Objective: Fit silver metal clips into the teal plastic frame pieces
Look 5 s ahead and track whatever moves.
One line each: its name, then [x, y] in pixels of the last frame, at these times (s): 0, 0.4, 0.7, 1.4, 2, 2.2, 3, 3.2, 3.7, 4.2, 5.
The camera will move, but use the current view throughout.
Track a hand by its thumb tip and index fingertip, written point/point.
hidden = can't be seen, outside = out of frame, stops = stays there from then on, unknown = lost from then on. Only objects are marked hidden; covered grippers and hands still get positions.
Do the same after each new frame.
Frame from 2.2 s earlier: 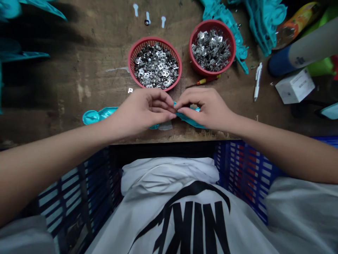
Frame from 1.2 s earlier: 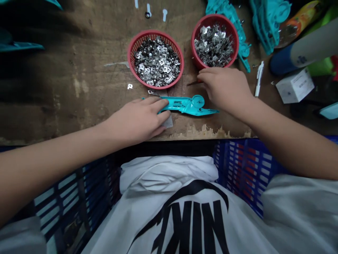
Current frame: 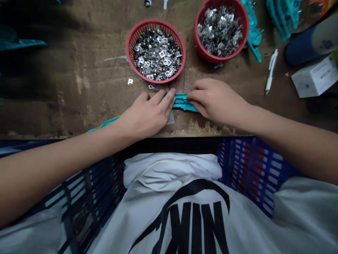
teal plastic frame piece: [175, 103] [174, 103] [173, 106] [171, 105] [166, 106] [168, 108] outside outside hidden hidden hidden
small red and yellow screwdriver: [187, 99] [187, 100] [205, 80] [205, 69] stops
left hand: [164, 114]/[181, 98] [163, 110]/[178, 99] [166, 110]/[175, 98] [164, 112]/[176, 101] [163, 112]/[175, 103] [164, 112]/[173, 103] [173, 136]/[170, 137] [175, 141]/[170, 143] [180, 145]/[174, 146] [175, 134]/[170, 136] unknown
right hand: [190, 102]/[186, 105] [190, 102]/[187, 107] [198, 89]/[195, 88] [188, 106]/[180, 103] [194, 110]/[184, 108] [197, 107]/[182, 102] [253, 32]/outside [247, 32]/[263, 8] [53, 14]/outside unknown

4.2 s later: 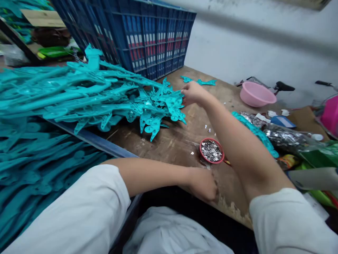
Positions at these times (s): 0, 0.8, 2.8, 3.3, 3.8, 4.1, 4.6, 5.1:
teal plastic frame piece: hidden [215, 147] [203, 163] [210, 167] [212, 176] [211, 174] stops
left hand: [210, 199]/[206, 200] [224, 158]/[226, 145] [194, 180]/[215, 183] [205, 175]/[216, 182] [199, 185]/[210, 185] [195, 182]/[208, 183] stops

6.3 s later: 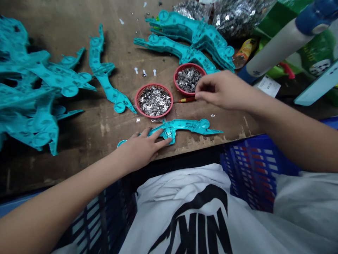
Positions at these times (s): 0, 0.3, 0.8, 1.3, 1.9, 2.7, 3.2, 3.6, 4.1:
small red and yellow screwdriver: [186, 100] [186, 100] [186, 100] [186, 100] [186, 100] [186, 100] [186, 100] [186, 100] [184, 107]
silver metal clip: hidden [190, 117] [191, 124] [190, 124] hidden hidden hidden hidden hidden
silver metal clip: hidden hidden hidden hidden [150, 108] [181, 123] [182, 128] stops
left hand: [154, 150]/[170, 141] [163, 140]/[168, 136] [154, 119]/[158, 115] [148, 117]/[154, 111] [155, 104]/[140, 87] [182, 155]/[184, 127] [173, 149]/[176, 139] [172, 147]/[177, 140] [170, 147]/[171, 140]
right hand: [189, 97]/[194, 98] [186, 119]/[189, 122] [189, 126]/[188, 127] [192, 124]/[188, 127] [185, 124]/[185, 122] [183, 115]/[178, 115] [184, 125]/[181, 129] [184, 125]/[181, 129] [189, 112]/[185, 104]

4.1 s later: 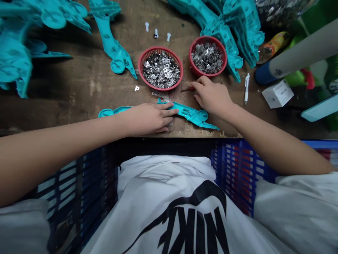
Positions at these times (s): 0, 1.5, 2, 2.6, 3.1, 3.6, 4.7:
small red and yellow screwdriver: [192, 88] [189, 108] [204, 91] [193, 103] [196, 99] [203, 85] [203, 85]
left hand: [167, 127]/[169, 121] [171, 119]/[181, 108] stops
right hand: [196, 95]/[193, 86] [192, 111]/[190, 114] [202, 99]/[198, 96] [189, 105]/[185, 103] [196, 102]/[188, 94] [189, 115]/[190, 114] [185, 119]/[178, 103]

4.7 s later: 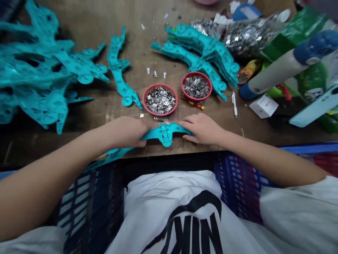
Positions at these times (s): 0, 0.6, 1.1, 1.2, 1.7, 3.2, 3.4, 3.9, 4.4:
teal plastic frame piece: [165, 132] [167, 117] [168, 116] [170, 111] [202, 52] [199, 59] stops
teal plastic frame piece: [117, 66] [117, 66] [117, 66] [117, 66] [117, 66] [198, 124] [181, 133] [176, 124] [173, 126]
right hand: [184, 136]/[176, 123] [188, 118]/[182, 112] [190, 118]/[181, 109] [195, 112]/[185, 99] [211, 69]/[214, 60] [209, 126]/[203, 116] [195, 121]/[191, 114] [197, 86]/[196, 87] [202, 81]/[201, 80]

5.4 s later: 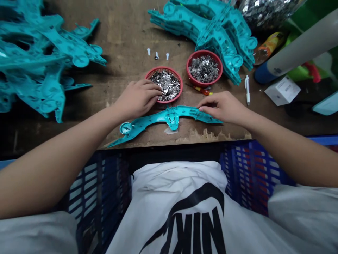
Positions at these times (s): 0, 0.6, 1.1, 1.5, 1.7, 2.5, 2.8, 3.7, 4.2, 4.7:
silver metal clip: [199, 109] hidden hidden hidden [199, 108] [193, 110] [192, 111] hidden hidden hidden
left hand: [158, 98]/[163, 97] [160, 99]/[165, 98] [155, 92]/[161, 91] [162, 104]/[165, 105] [161, 104]/[165, 105] [161, 101]/[161, 105] [158, 97]/[160, 100] [158, 104]/[158, 104] [158, 102]/[156, 100] [156, 104]/[153, 98]
right hand: [196, 110]/[196, 111] [198, 104]/[192, 105] [197, 106]/[194, 107] [199, 106]/[193, 106] [195, 108]/[193, 108] [195, 111]/[189, 111] [195, 111]/[193, 113] [196, 116]/[195, 118] stops

